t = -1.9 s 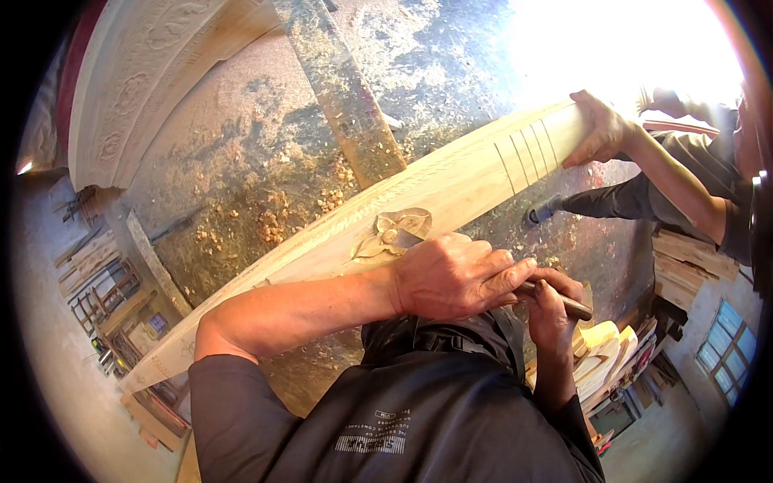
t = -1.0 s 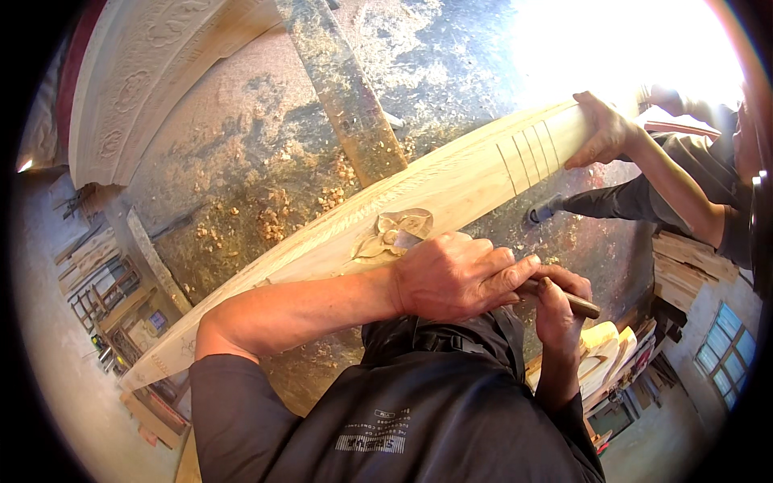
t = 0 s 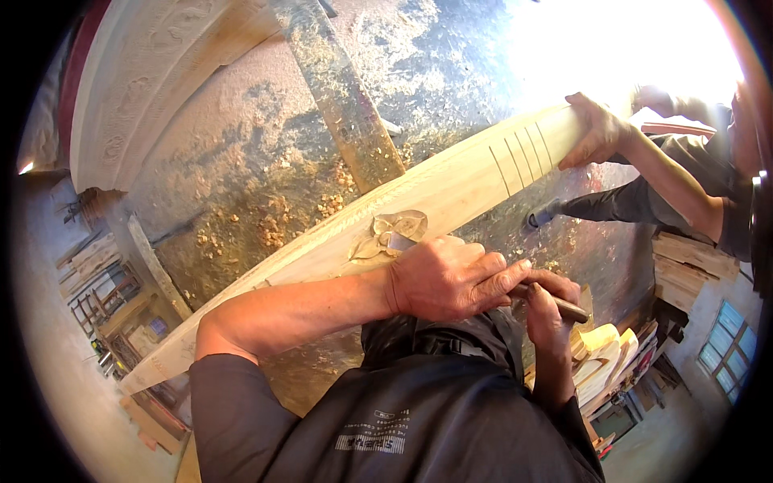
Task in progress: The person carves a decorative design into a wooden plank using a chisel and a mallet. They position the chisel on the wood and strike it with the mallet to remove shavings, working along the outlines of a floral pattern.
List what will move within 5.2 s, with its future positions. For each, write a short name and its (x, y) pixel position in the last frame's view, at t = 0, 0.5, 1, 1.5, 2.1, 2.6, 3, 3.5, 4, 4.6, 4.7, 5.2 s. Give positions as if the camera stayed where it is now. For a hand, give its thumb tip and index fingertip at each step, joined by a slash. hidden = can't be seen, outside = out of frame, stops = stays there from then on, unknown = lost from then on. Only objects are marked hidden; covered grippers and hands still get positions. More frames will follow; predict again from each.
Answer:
wood-handled flat chisel: (493, 279) (494, 276) (485, 281) (490, 295) (492, 317) (481, 338) (494, 324) (485, 317) (504, 320) (337, 297) (282, 287) (284, 285)
left hand: (497, 298)/(528, 262) (501, 299)/(532, 258) (493, 298)/(520, 268) (491, 317)/(528, 297) (481, 331)/(521, 316) (464, 350)/(503, 340) (385, 284)/(383, 242) (384, 287)/(375, 262) (384, 312)/(375, 290) (318, 353)/(335, 275) (309, 352)/(317, 270) (293, 341)/(319, 291)
right hand: (529, 288)/(515, 273) (533, 285)/(519, 270) (521, 295)/(508, 279) (532, 312)/(516, 303) (523, 331)/(513, 317) (499, 343)/(492, 329) (523, 347)/(504, 326) (512, 336)/(497, 315) (520, 328)/(520, 313) (310, 287)/(330, 248) (266, 283)/(278, 255) (283, 290)/(298, 277)

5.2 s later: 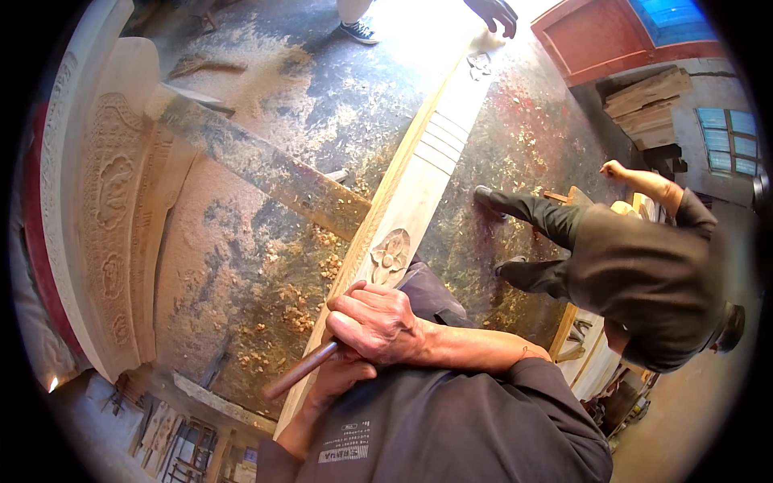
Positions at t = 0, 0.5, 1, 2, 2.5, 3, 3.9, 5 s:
wood-handled flat chisel: (338, 339) (338, 317) stops
left hand: (370, 375)/(365, 331) (319, 383)/(305, 306) (330, 365)/(323, 315) (359, 348)/(317, 290) unknown
right hand: (340, 342)/(345, 325) (324, 339)/(321, 325) (325, 349)/(331, 332) (322, 347)/(318, 322) (318, 349)/(320, 320) (318, 352)/(323, 318) (314, 356)/(326, 318) (314, 359)/(327, 318)

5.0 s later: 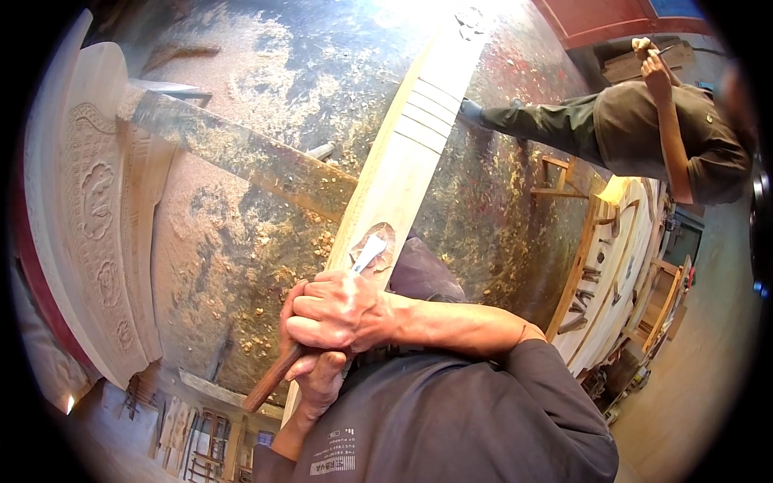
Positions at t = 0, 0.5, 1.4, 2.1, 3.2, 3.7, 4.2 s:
wood-handled flat chisel: (320, 321) (316, 321) (349, 333) (326, 328) (325, 339) (327, 336) (334, 334)
left hand: (336, 362)/(301, 286) (336, 352)/(304, 289) (335, 403)/(304, 288) (342, 381)/(342, 349) (363, 379)/(344, 344) (371, 374)/(347, 338) (378, 388)/(339, 332)
right hand: (300, 370)/(309, 325) (299, 366)/(313, 324) (329, 354)/(346, 334) (308, 371)/(322, 342) (317, 392)/(323, 344) (314, 383)/(333, 338) (325, 395)/(339, 340)

